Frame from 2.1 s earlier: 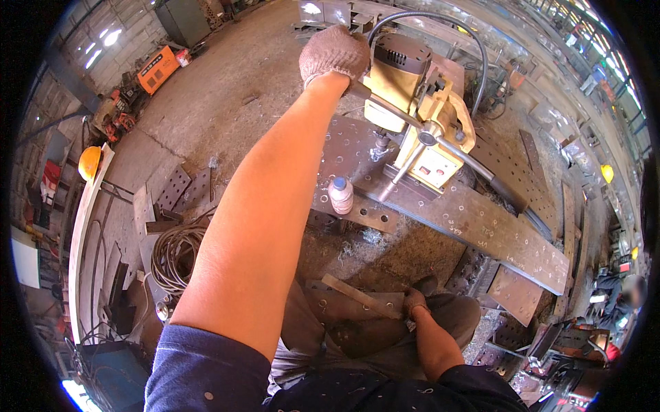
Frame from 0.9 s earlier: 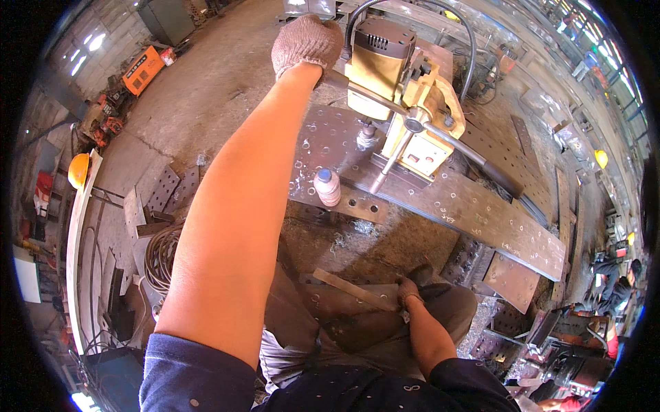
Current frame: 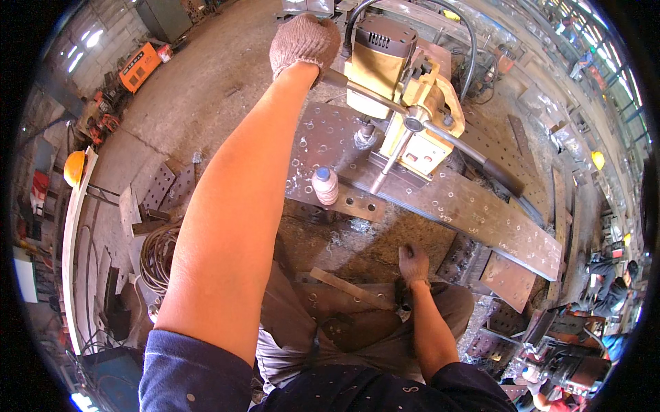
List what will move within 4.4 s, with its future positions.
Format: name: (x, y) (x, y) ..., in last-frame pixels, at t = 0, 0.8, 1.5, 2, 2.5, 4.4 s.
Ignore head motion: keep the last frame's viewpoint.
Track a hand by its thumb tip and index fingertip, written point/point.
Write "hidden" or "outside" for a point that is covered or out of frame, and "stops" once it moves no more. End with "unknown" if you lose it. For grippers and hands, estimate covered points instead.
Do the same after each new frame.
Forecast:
yellow magnetic drill press: (406, 101) (399, 116) (410, 92) (401, 91) (404, 96) (416, 107)
thin flat strip: (350, 288) (350, 288) (350, 288) (350, 288) (363, 301) (311, 183)
left hand: (325, 21)/(315, 29) (287, 185)/(292, 184) (423, 177)/(414, 178) (416, 169)/(404, 171) (341, 288)/(342, 279) (438, 79)/(400, 65)
right hand: (402, 248)/(407, 243) (354, 45)/(360, 53) (436, 198)/(452, 194) (415, 195)/(429, 193) (406, 189)/(420, 181) (488, 174)/(488, 163)

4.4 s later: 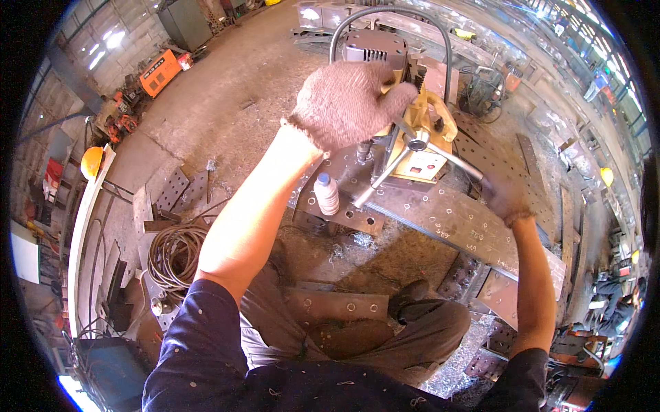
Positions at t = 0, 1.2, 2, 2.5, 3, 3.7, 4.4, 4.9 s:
yellow magnetic drill press: (407, 118) (390, 116) (390, 123) (387, 122) (387, 124) (386, 122) (385, 125) (388, 101)
left hand: (413, 89)/(385, 79) (334, 89)/(326, 98) (336, 102)/(328, 108) (336, 102)/(331, 108) (337, 99)/(331, 108) (335, 101)/(331, 108) (333, 105)/(329, 111) (326, 107)/(322, 102)
right hand: (485, 185)/(485, 174) (453, 167)/(460, 166) (479, 142)/(481, 137) (477, 142)/(481, 135) (479, 126)/(500, 135) (451, 120)/(433, 126) (446, 116)/(438, 125) (342, 126)/(350, 123)

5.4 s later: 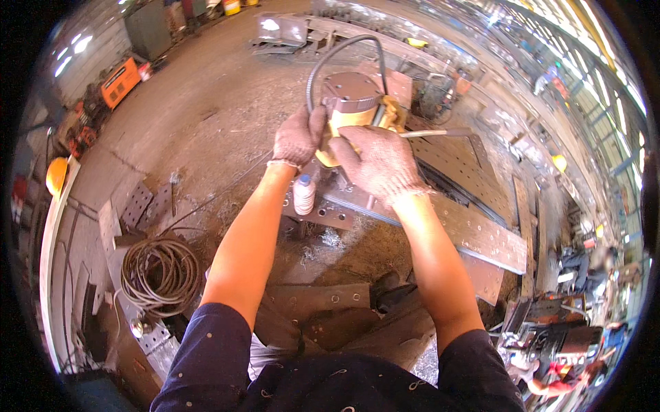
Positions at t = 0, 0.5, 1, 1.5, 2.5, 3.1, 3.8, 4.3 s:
plastic bottle with blue cap: (304, 195) (304, 195) (304, 195) (307, 187) (330, 225) (300, 188) (304, 202) (304, 202)
left hand: (324, 109)/(313, 114) (325, 107)/(316, 115) (284, 176)/(271, 168) (322, 200)/(303, 187) (332, 208)/(326, 216) (316, 197)/(293, 187) (321, 278)/(314, 269) (316, 277)/(311, 269)

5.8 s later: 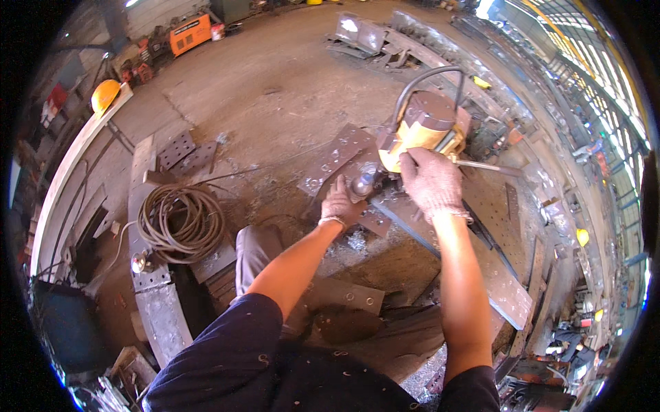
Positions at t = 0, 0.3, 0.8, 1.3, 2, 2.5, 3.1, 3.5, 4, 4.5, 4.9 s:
yellow magnetic drill press: (426, 134) (413, 136) (407, 137) (409, 140) (440, 137) (428, 136) (415, 136) (413, 138) (397, 128) (394, 120) (394, 121)
left hand: (366, 205)/(338, 177) (363, 275)/(351, 262) (350, 326)/(349, 321) (353, 310)/(355, 306) (374, 288)/(360, 282) (323, 235)/(316, 236) (300, 226)/(295, 224) (306, 177)/(306, 181) (305, 205)/(297, 198) (294, 187)/(290, 192) (296, 190)/(291, 196)
right hand: (405, 156)/(412, 158) (411, 154)/(415, 151) (411, 164)/(412, 161) (411, 147)/(417, 153) (402, 146)/(411, 155) (504, 148)/(512, 139) (428, 194)/(440, 177) (427, 193)/(429, 190) (421, 190)/(418, 193) stops

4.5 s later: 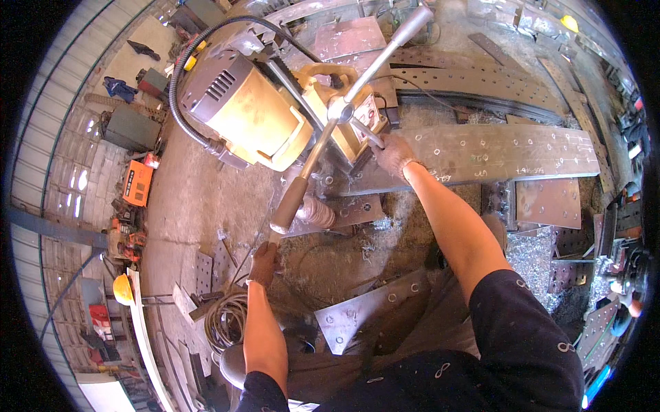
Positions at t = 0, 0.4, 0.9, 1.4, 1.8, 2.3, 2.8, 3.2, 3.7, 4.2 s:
yellow magnetic drill press: (284, 113) (285, 114) (287, 112) (285, 110) (283, 112) (288, 111) (288, 110) (312, 111) stops
thin flat strip: (292, 211) (286, 221) (278, 236) (281, 240) (281, 194) (287, 194) (294, 193) (300, 192) stops
left hand: (274, 245)/(279, 248) (278, 245)/(281, 251) (277, 242)/(280, 249) (278, 245)/(282, 250) (282, 248)/(284, 248) (281, 245)/(287, 248) (282, 239)/(286, 240) (306, 237)/(292, 231) (233, 218)/(238, 219) (233, 132)/(225, 131)
right hand: (373, 143)/(373, 146) (376, 145)/(375, 147) (377, 142)/(378, 144) (376, 142)/(376, 143) (376, 144)/(377, 145) (378, 143)/(378, 144) (378, 143)/(380, 145) (394, 116)/(398, 117) (416, 81)/(418, 81) (424, 84)/(427, 83)

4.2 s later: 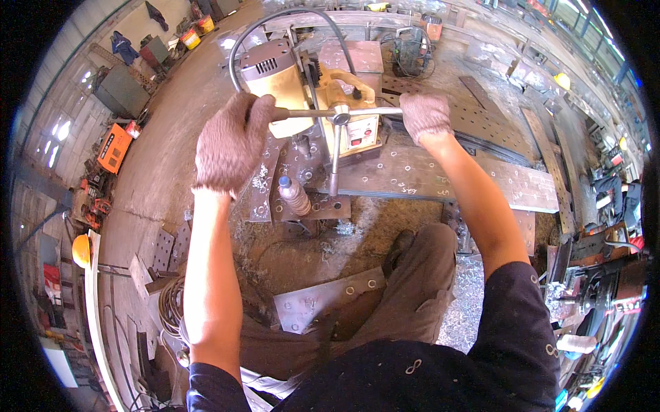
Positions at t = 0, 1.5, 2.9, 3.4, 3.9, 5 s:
yellow magnetic drill press: (315, 105) (338, 108) (329, 107) (328, 104) stops
left hand: (264, 100)/(250, 101) (246, 108)/(249, 118) (236, 93)/(233, 107) (241, 89)/(240, 104) (248, 95)/(244, 109) (259, 80)/(262, 95)
right hand: (408, 107)/(411, 107) (404, 96)/(408, 98) (394, 112)/(400, 111) (404, 110)/(405, 108) (395, 122)/(410, 121) (391, 126)/(415, 124)

